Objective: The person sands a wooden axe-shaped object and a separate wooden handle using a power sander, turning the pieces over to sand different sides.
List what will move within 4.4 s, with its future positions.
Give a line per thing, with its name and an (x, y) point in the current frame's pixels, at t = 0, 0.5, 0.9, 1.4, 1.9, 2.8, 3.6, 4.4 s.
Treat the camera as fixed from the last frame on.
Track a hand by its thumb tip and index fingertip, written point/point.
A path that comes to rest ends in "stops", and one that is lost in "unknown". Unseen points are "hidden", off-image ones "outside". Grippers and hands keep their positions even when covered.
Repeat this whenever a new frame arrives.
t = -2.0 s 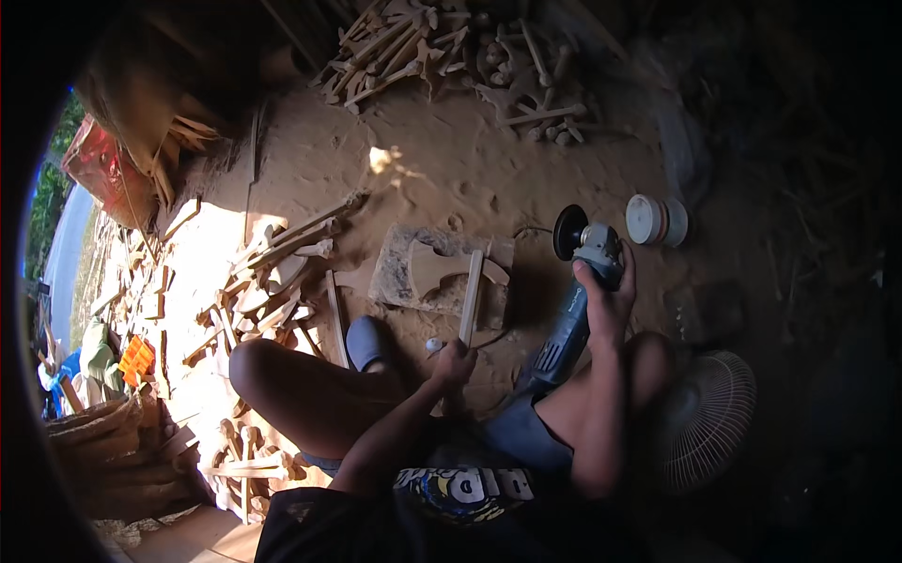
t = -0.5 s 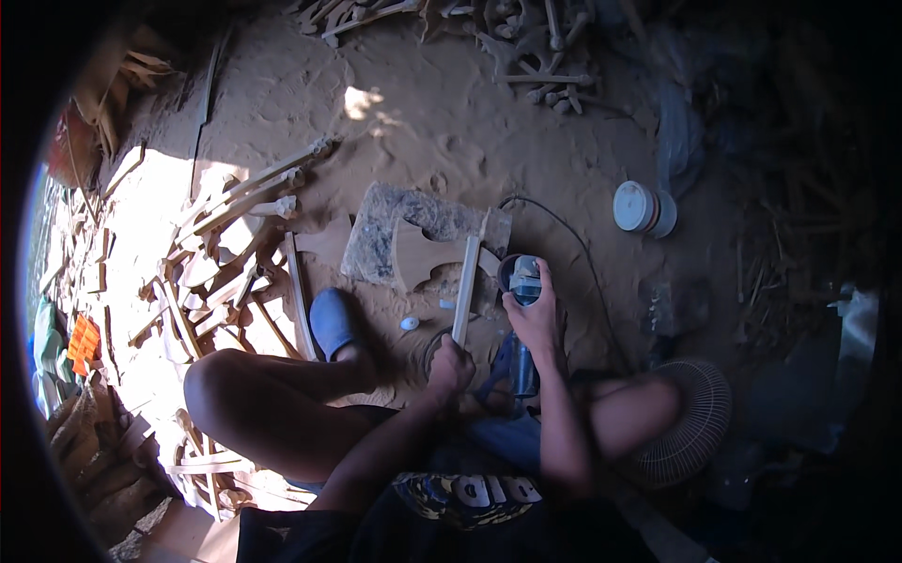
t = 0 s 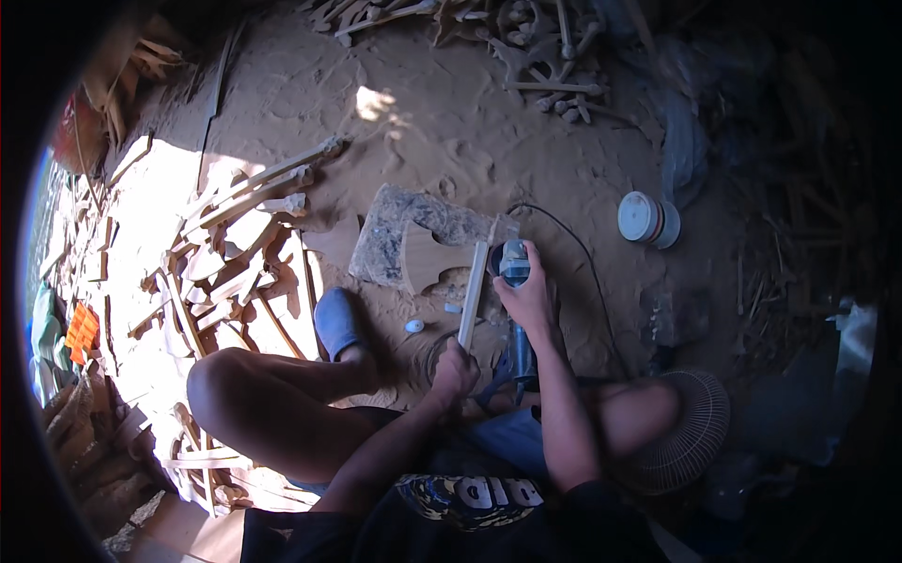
wooden axe: (475, 281) (476, 282) (475, 273) (439, 270) (444, 282) (445, 280) (450, 276) (454, 275)
angle grinder sander: (519, 307) (525, 326) (570, 325) (578, 304) (510, 292) (527, 315) (502, 307) (492, 302)
left hand: (472, 355)/(458, 351) (472, 354)/(459, 350) (477, 336)/(469, 335) (451, 328)/(445, 338) (459, 339)/(453, 349) (456, 338)/(450, 348) (466, 335)/(460, 347) (467, 334)/(459, 342)
right hand: (500, 278)/(528, 240) (513, 297)/(546, 263) (564, 303)/(604, 275) (565, 284)/(602, 238) (479, 272)/(497, 224) (500, 292)/(518, 251) (482, 299)/(489, 252) (475, 308)/(480, 260)

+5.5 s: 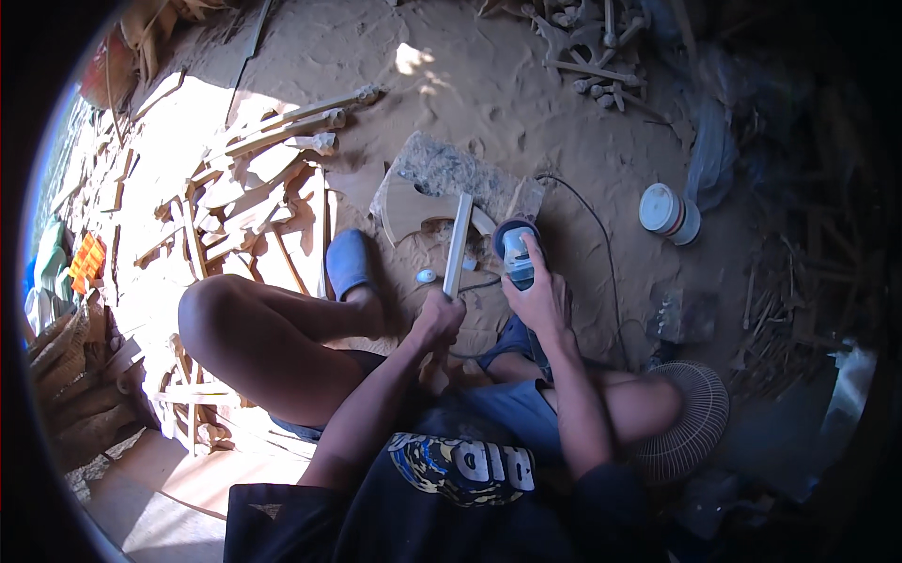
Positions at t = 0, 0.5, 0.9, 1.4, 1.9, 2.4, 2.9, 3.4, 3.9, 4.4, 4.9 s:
wooden axe: (459, 236) (458, 236) (456, 234) (456, 234) (455, 224) (495, 223) (447, 220) (437, 229) stops
angle grinder sander: (524, 279) (518, 278) (542, 286) (531, 278) (571, 272) (665, 309) (633, 295) (524, 282) (496, 273) (489, 275) (534, 273)
left hand: (460, 300)/(456, 315) (459, 301)/(453, 317) (456, 301)/(451, 316) (452, 306)/(446, 320) (455, 301)/(449, 315) (436, 265)/(433, 256) (439, 187)/(437, 170) (441, 185)/(435, 156) (438, 182)/(428, 146) (438, 182)/(417, 143) (437, 182)/(418, 142)
right hand: (508, 279)/(528, 233) (503, 279)/(519, 235) (526, 268)/(552, 231) (515, 260)/(540, 224) (561, 251)/(596, 218) (697, 292)/(684, 266) (658, 270)/(652, 256) (503, 289)/(529, 245) (482, 279)/(497, 232) (478, 286)/(491, 240) (521, 277)/(549, 238)

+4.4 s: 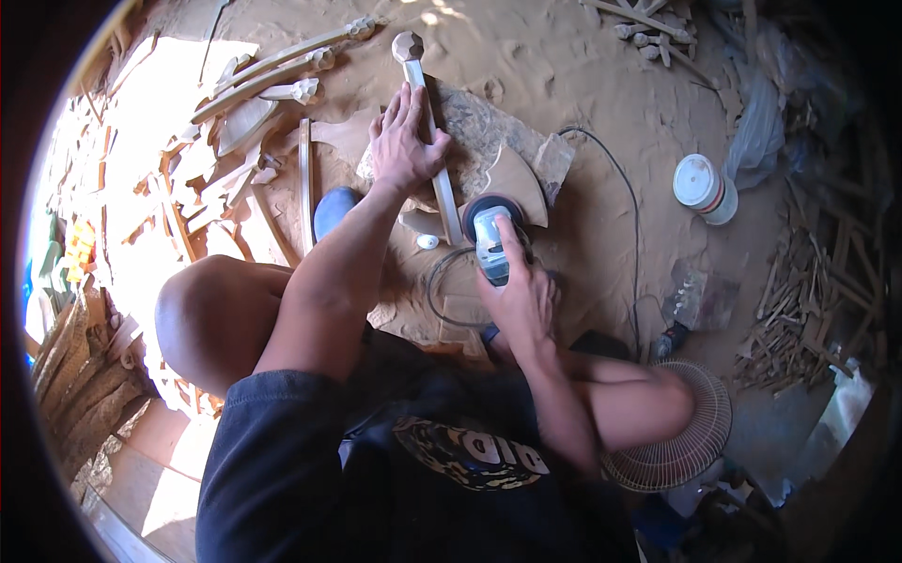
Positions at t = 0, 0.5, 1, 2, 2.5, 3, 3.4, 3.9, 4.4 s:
wooden axe: (444, 194) (445, 197) (447, 194) (447, 194) (448, 198) (447, 197) (445, 196) (453, 183) (420, 197)
angle grinder sander: (499, 260) (553, 261) (508, 251) (505, 235) (519, 237) (546, 212) (542, 245) (587, 300) (568, 231)
left hand: (442, 135)/(417, 87) (441, 135)/(419, 86) (443, 134)/(417, 85) (444, 135)/(418, 86) (441, 134)/(417, 87) (441, 136)/(418, 88) (439, 133)/(414, 84) (448, 127)/(404, 83) (444, 116)/(438, 119)
right hand: (485, 271)/(504, 218) (536, 263)/(576, 220) (493, 264)/(517, 208) (490, 246)/(513, 190) (504, 247)/(534, 193) (530, 211)/(564, 165) (527, 248)/(567, 205) (582, 279)/(631, 262) (548, 244)/(584, 176)

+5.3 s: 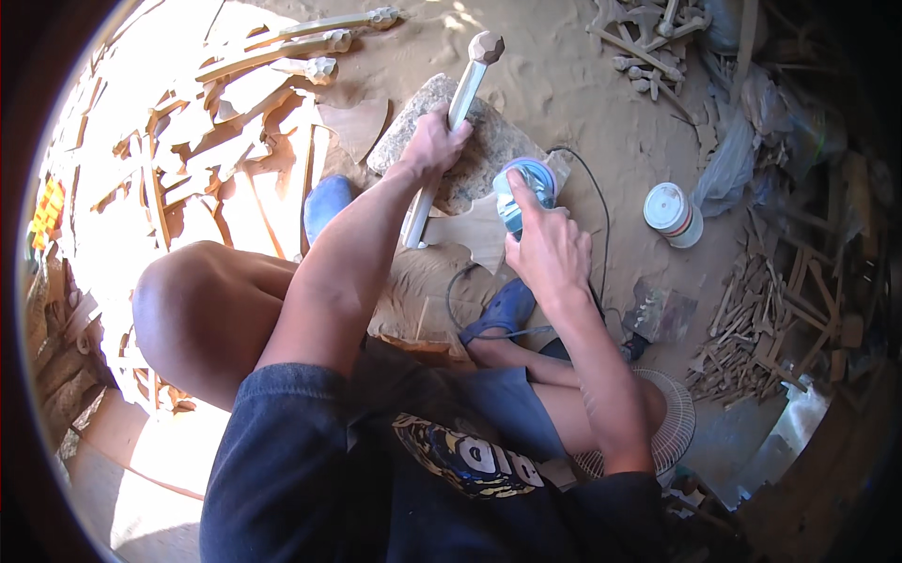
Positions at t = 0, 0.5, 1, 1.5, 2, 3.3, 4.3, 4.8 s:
wooden axe: (423, 204) (425, 203) (437, 202) (438, 204) (439, 206) (452, 194) (440, 204) (440, 202)
angle grinder sander: (527, 214) (533, 203) (516, 236) (481, 249) (481, 247) (592, 310) (556, 305) (557, 306)
left hand: (470, 125)/(460, 127) (470, 123)/(459, 125) (466, 123)/(450, 115) (467, 121)/(450, 116) (468, 122)/(451, 116) (442, 116)/(444, 132) (440, 119)/(438, 140) (440, 119)/(435, 139)
right hand: (517, 238)/(519, 176) (524, 227)/(526, 164) (512, 257)/(520, 193) (476, 270)/(481, 208) (474, 270)/(481, 208) (590, 293)/(631, 269) (550, 288)/(589, 261) (549, 290)/(587, 263)

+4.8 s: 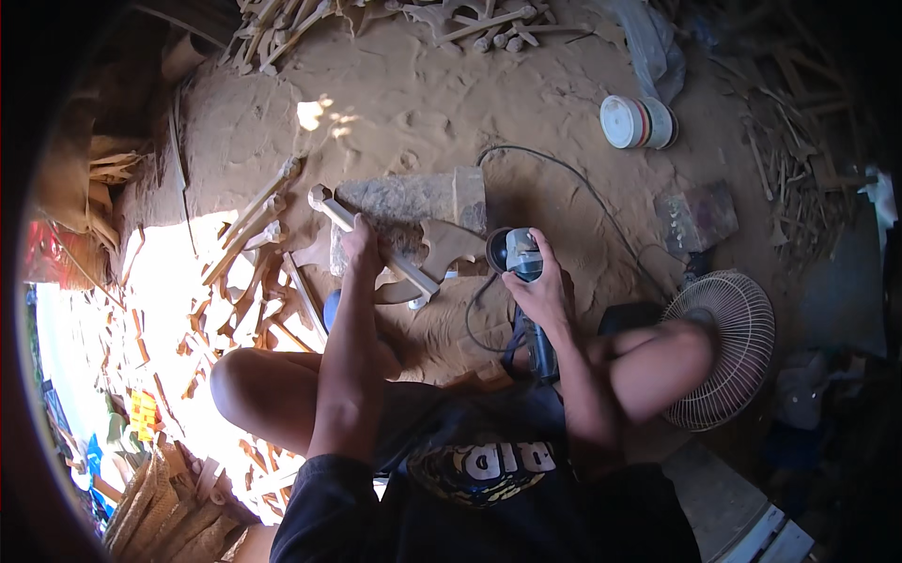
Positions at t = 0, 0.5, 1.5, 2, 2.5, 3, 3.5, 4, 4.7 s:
wooden axe: (406, 267) (407, 267) (411, 269) (410, 270) (411, 271) (403, 274) (408, 277) (414, 253) (422, 228)
angle grinder sander: (528, 286) (491, 290) (493, 283) (501, 282) (489, 282) (523, 282) (546, 275) (537, 271) (562, 258)
left hand: (360, 214)/(370, 228) (360, 213)/(371, 226) (360, 212)/(374, 228) (362, 214)/(375, 227) (361, 213)/(374, 226) (359, 216)/(371, 230) (366, 220)/(367, 228) (362, 218)/(360, 224) (408, 234)/(405, 222)
right hand: (509, 278)/(531, 232) (472, 298)/(486, 239) (471, 288)/(484, 232) (481, 282)/(500, 229) (466, 282)/(482, 228) (508, 274)/(533, 223) (526, 263)/(559, 215) (518, 256)/(551, 209) (549, 245)/(588, 205)

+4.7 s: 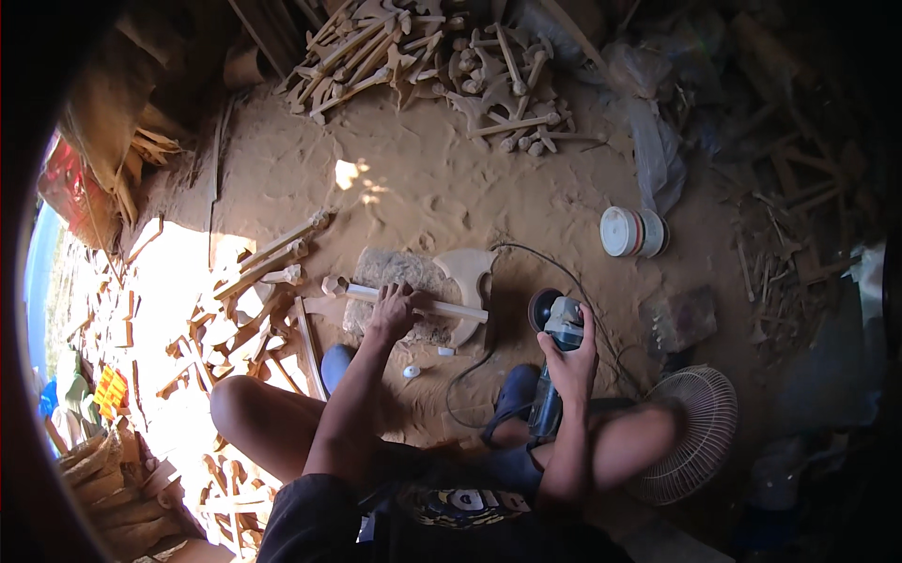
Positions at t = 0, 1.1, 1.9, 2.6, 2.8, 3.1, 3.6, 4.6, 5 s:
wooden axe: (440, 307) (477, 317) (478, 317) (475, 315) (479, 316) (476, 315) (473, 308) (461, 273) (467, 277)
angle grinder sander: (558, 352) (501, 262) (503, 260) (528, 258) (535, 264) (564, 266) (641, 286) (639, 312) (574, 323)
left hand: (427, 309)/(426, 298) (464, 330)/(445, 319) (460, 329)/(444, 323) (457, 329)/(460, 311) (459, 328)/(459, 313) (458, 329)/(457, 312) (463, 325)/(466, 305) (436, 306)/(430, 296) (441, 305)/(445, 283)
right hand: (549, 339)/(586, 310) (472, 255)/(470, 220) (475, 256)/(471, 224) (500, 243)/(508, 213) (502, 246)/(511, 219) (544, 247)/(559, 219) (645, 251)/(677, 231) (644, 270)/(674, 257) (559, 311)/(592, 275)

